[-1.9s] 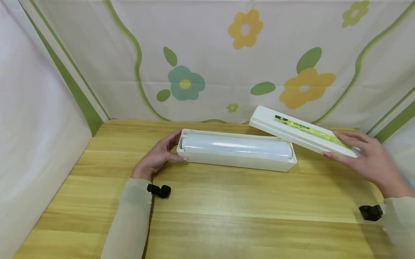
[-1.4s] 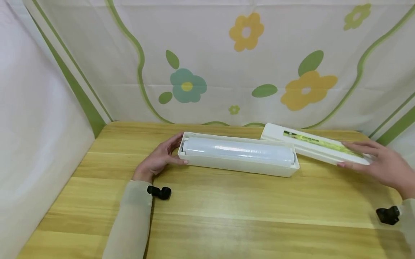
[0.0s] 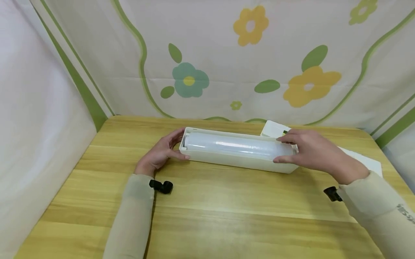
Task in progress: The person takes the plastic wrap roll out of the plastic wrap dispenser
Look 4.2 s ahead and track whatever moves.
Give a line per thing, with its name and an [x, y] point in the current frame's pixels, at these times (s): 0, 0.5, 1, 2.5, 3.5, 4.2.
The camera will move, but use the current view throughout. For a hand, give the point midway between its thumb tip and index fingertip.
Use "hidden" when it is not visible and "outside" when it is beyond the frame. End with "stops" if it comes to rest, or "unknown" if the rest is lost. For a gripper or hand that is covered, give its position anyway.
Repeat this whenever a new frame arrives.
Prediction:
right hand: [279, 153] [275, 158] [272, 155] [271, 158] [273, 156] [268, 151]

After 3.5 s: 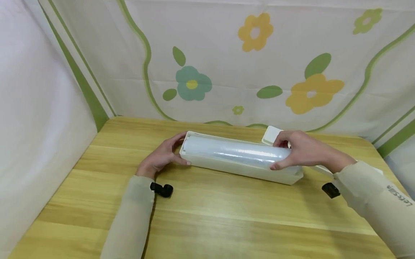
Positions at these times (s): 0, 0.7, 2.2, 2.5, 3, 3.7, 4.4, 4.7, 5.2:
plastic wrap roll: [240, 153] [240, 149] [235, 147] [238, 145] [250, 154] [282, 187] [290, 189] stops
right hand: [275, 161] [270, 156] [264, 151] [268, 148] [285, 160] [315, 197] stops

